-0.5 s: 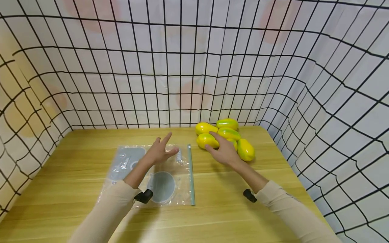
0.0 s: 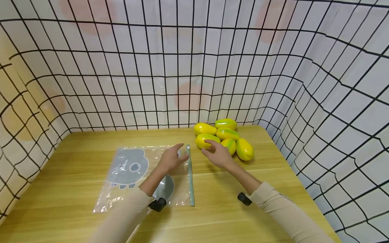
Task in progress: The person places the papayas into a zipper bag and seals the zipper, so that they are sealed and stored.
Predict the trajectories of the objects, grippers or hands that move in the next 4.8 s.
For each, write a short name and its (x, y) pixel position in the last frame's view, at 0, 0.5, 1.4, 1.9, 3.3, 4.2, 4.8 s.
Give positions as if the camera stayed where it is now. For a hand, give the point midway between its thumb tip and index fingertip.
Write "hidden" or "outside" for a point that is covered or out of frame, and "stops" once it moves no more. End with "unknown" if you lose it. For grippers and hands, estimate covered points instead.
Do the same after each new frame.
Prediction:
clear printed zipper bag: (147, 175) (147, 175) (147, 175) (146, 175) (147, 174) (142, 168) (141, 165)
left hand: (188, 150) (193, 155) (192, 159) (190, 159) (191, 164) (182, 154) (175, 151)
right hand: (206, 145) (205, 149) (203, 153) (200, 154) (194, 165) (188, 160) (187, 154)

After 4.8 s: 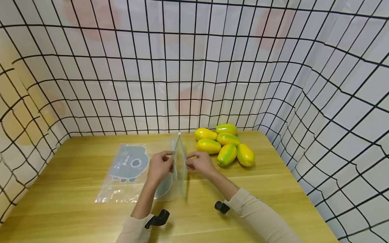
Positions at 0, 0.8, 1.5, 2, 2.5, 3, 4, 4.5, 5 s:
yellow papaya: (208, 146) (208, 146) (208, 146) (208, 146) (205, 146) (204, 146) (201, 143) (201, 139) (195, 139)
right hand: (188, 159) (191, 162) (201, 146) (202, 137) (202, 140) (202, 144) (201, 143) (200, 138) (194, 135)

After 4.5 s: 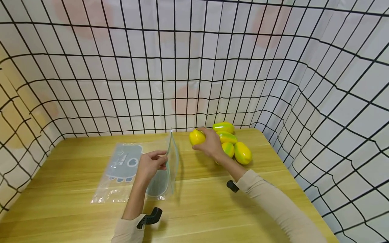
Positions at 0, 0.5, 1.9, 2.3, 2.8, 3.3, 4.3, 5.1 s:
yellow papaya: (198, 138) (192, 138) (178, 151) (177, 152) (174, 153) (172, 155) (170, 160) (170, 160)
right hand: (197, 137) (191, 135) (185, 146) (182, 148) (176, 152) (176, 155) (187, 150) (220, 142)

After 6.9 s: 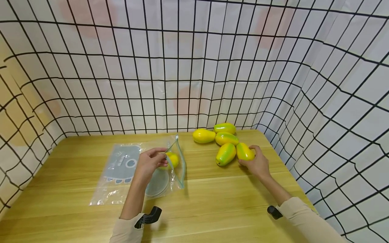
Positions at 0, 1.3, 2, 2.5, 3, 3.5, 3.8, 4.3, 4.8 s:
yellow-green papaya: (246, 153) (235, 140) (215, 141) (202, 145) (194, 155) (188, 164) (187, 166) (180, 171) (177, 172)
right hand: (247, 153) (237, 141) (217, 139) (208, 144) (201, 151) (196, 158) (193, 159) (187, 164) (184, 165)

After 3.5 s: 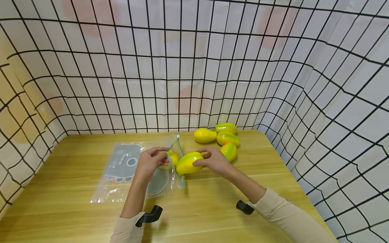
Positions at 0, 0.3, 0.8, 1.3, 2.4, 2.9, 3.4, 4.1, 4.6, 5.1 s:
yellow-green papaya: (190, 163) (188, 165) (181, 170) (178, 172) (171, 172) (166, 174) stops
right hand: (197, 157) (194, 158) (188, 163) (185, 165) (182, 167) (180, 169) (179, 169) (200, 156) (219, 150) (234, 146)

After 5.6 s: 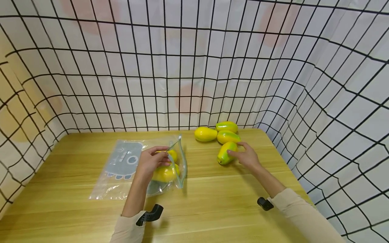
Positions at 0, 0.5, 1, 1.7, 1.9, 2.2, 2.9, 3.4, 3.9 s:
yellow-green papaya: (227, 153) (227, 153) (227, 153) (223, 152) (217, 152) (207, 154) (188, 160) (184, 164) (182, 163)
right hand: (235, 146) (233, 146) (232, 148) (227, 146) (221, 146) (211, 147) (192, 153) (188, 157) (185, 157)

